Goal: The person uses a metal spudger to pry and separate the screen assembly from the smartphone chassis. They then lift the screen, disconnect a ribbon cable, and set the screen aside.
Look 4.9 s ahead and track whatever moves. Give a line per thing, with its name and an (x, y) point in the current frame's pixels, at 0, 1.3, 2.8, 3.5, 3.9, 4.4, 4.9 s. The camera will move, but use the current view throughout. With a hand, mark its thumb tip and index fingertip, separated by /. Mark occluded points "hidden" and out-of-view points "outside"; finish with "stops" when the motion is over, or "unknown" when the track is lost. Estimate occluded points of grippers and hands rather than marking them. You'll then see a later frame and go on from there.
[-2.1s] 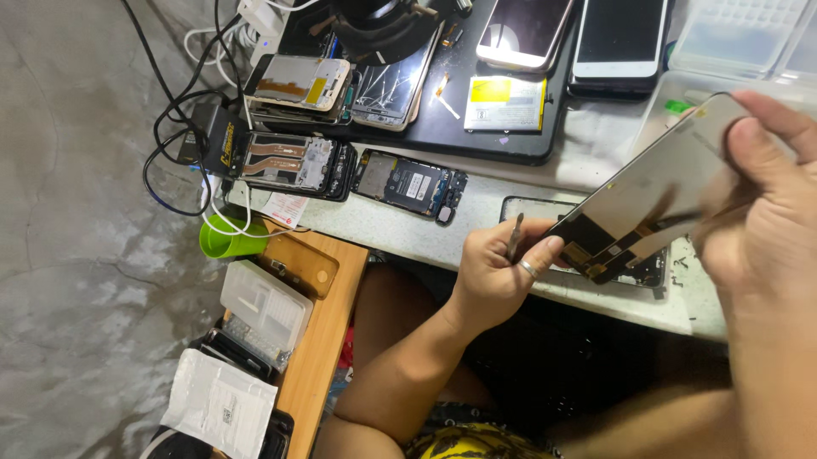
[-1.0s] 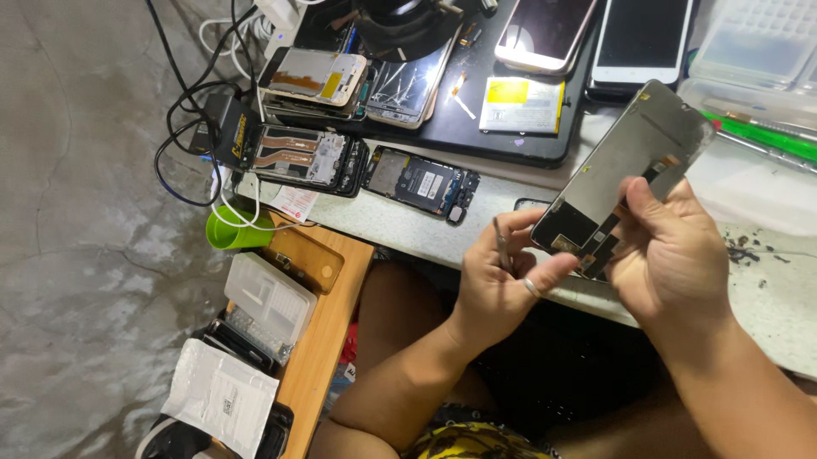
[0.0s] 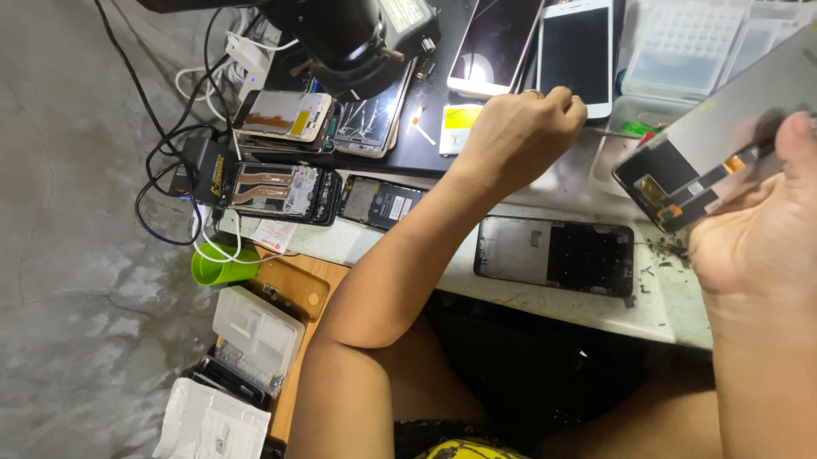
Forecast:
grey-backed screen assembly with black ribbon cable: (728, 134) hidden (697, 150) hidden hidden hidden hidden
white-bezel screen panel with silver back: (574, 59) (675, 132) (651, 145) (585, 23) (584, 33) (578, 58) (578, 58)
thin metal spudger: hidden (485, 191) (632, 222) (644, 51) (634, 60) (386, 246) (422, 259)
black and silver empty phone chassis: (554, 255) (554, 255) (554, 255) (554, 255) (554, 255) (554, 255) (538, 249)
left hand: (554, 117)/(560, 112) (567, 185)/(561, 183) (618, 227)/(592, 186) (607, 82)/(581, 66) (633, 83)/(578, 69) (384, 232)/(433, 238) (470, 237)/(472, 225)
right hand: (810, 132)/(773, 109) outside/(737, 105) (678, 150)/(667, 115) (814, 135)/(769, 161) (808, 140)/(788, 201) (689, 171)/(689, 192) (507, 291)/(501, 244)

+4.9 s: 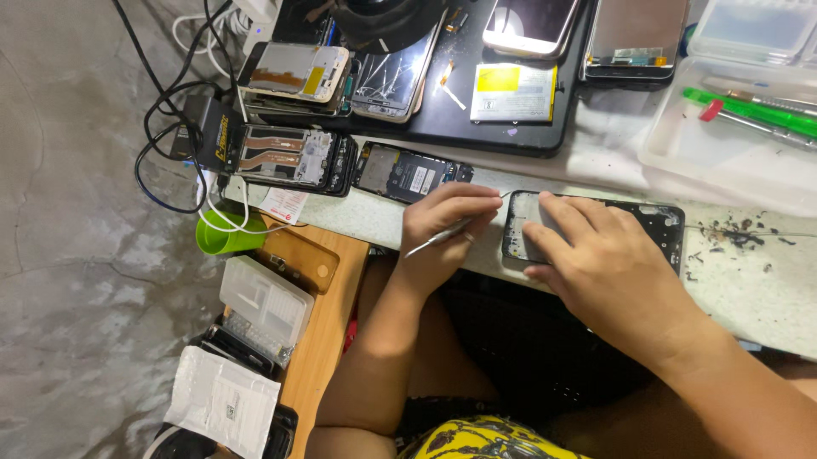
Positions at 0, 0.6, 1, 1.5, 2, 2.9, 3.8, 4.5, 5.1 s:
thin metal spudger: (440, 236) (463, 251) (464, 254) (464, 255) (468, 259) (456, 275) (459, 277) (442, 277) (446, 282)
left hand: (493, 214)/(498, 201) (501, 214)/(506, 210) (497, 218)/(503, 214) (499, 219)/(505, 212) (500, 218)/(511, 211) (489, 241)/(503, 221) (494, 242)/(510, 221) (481, 241)/(482, 233) (483, 243)/(492, 231)
right hand: (531, 272)/(527, 222) (553, 261)/(529, 227) (560, 260)/(530, 226) (560, 258)/(532, 227) (562, 260)/(531, 228) (568, 271)/(523, 238) (567, 271)/(523, 240) (563, 282)/(531, 245) (559, 282)/(530, 247)

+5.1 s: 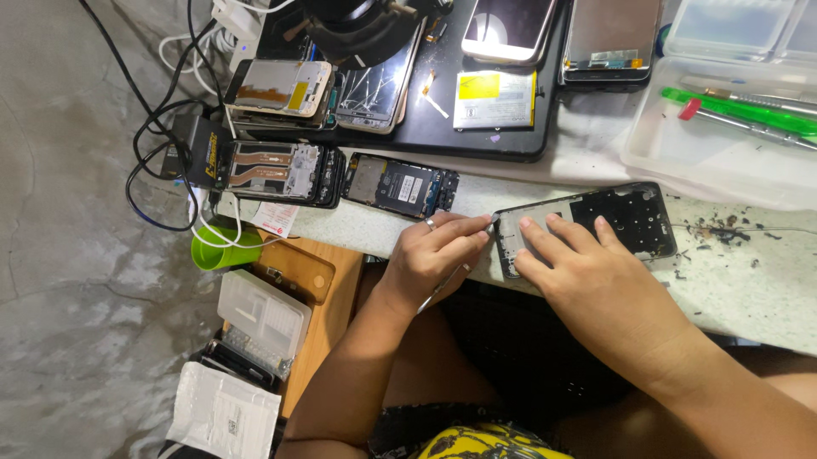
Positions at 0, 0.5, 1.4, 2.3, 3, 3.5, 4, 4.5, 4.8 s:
thin metal spudger: (440, 288) (440, 283) (450, 286) (448, 284) (479, 272) (481, 269) (447, 278) stops
left hand: (475, 248)/(483, 235) (475, 246)/(485, 234) (482, 248)/(481, 240) (482, 248)/(483, 241) (519, 243)/(523, 230) (523, 242)/(531, 226) (480, 252)/(489, 236) stops

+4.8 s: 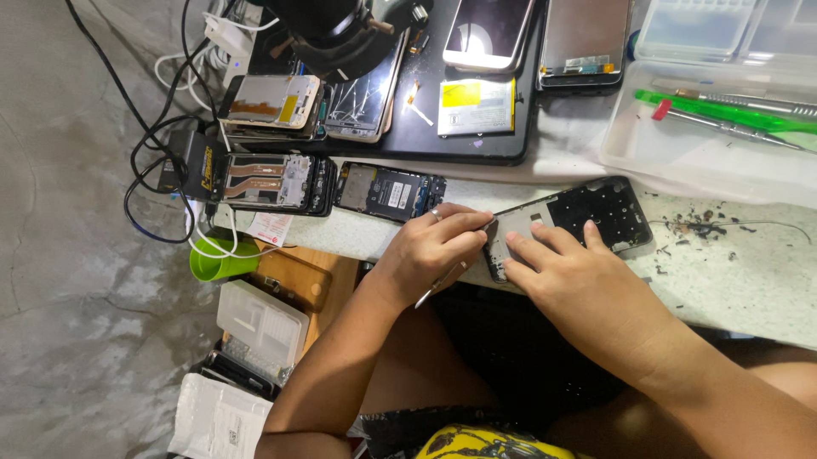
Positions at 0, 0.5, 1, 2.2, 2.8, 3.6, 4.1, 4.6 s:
thin metal spudger: (437, 283) (469, 275) (476, 266) (488, 264) (500, 261) (494, 260) (498, 263) (458, 274)
left hand: (468, 256)/(480, 236) (509, 244)/(507, 231) (514, 239)/(518, 225) (530, 233)/(532, 223) (535, 232)/(540, 218) (532, 234)/(536, 220) (534, 233)/(540, 218) (492, 244)/(499, 228)
right hand: (542, 289)/(509, 258) (543, 291)/(512, 265) (552, 298)/(511, 272) (549, 308)/(533, 290) (549, 303)/(510, 264) (554, 304)/(516, 266) (552, 306)/(516, 271) (540, 295)/(510, 259)

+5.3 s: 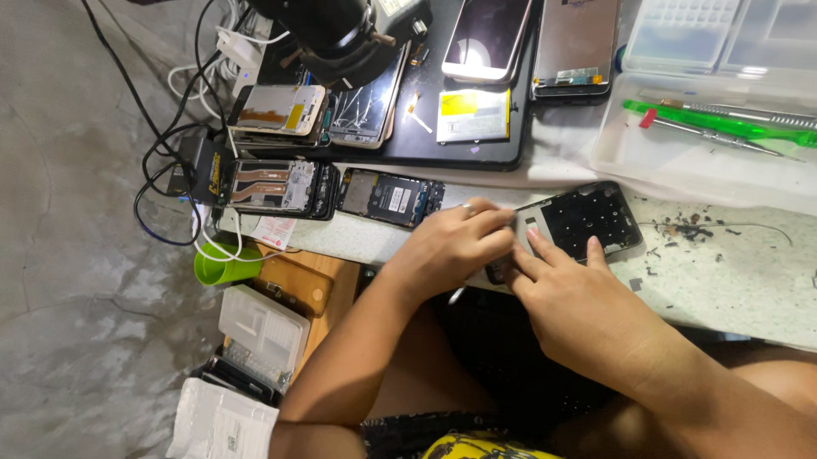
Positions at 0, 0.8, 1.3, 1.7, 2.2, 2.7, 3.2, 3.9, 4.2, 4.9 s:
thin metal spudger: (462, 289) (502, 268) (499, 264) (503, 270) (483, 266) (479, 280) (478, 273) (439, 279) (449, 267) (491, 252)
black and silver empty phone chassis: (563, 229) (568, 232) (564, 236) (565, 237) (559, 241) (555, 240) (557, 239) (505, 248) (512, 247) (532, 243)
left hand: (498, 249)/(501, 237) (537, 235)/(542, 223) (533, 237)/(540, 223) (536, 242)/(541, 229) (536, 234)/(526, 225) (502, 237)/(505, 220) (488, 221)/(481, 222) (441, 239)/(442, 230) (460, 232)/(451, 231) (501, 216)/(486, 220)
right hand: (547, 306)/(511, 269) (540, 310)/(505, 271) (536, 316)/(518, 284) (531, 317)/(505, 281) (534, 319)/(506, 284) (519, 319)/(498, 276) (515, 296)/(527, 289) (501, 304)/(498, 265) (505, 313)/(486, 256) (534, 286)/(509, 257)

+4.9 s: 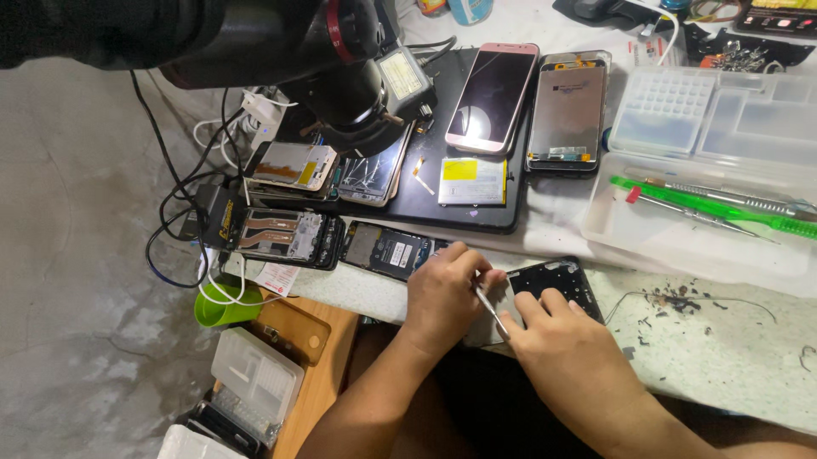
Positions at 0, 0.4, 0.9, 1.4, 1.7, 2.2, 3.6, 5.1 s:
thin metal spudger: (488, 306) (491, 306) (512, 301) (511, 300) (484, 304) (489, 304) (422, 337) (442, 337)
left hand: (498, 271)/(483, 274) (493, 275)/(490, 273) (518, 265)/(512, 263) (519, 270)/(504, 270) (490, 274)/(485, 271) (479, 281)/(480, 277) (464, 302)/(471, 294) (482, 295)/(481, 291)
right hand: (529, 344)/(505, 313) (537, 345)/(513, 321) (534, 354)/(517, 334) (527, 354)/(513, 335) (530, 357)/(506, 319) (529, 357)/(506, 320) (499, 359)/(499, 272) (512, 359)/(513, 272)

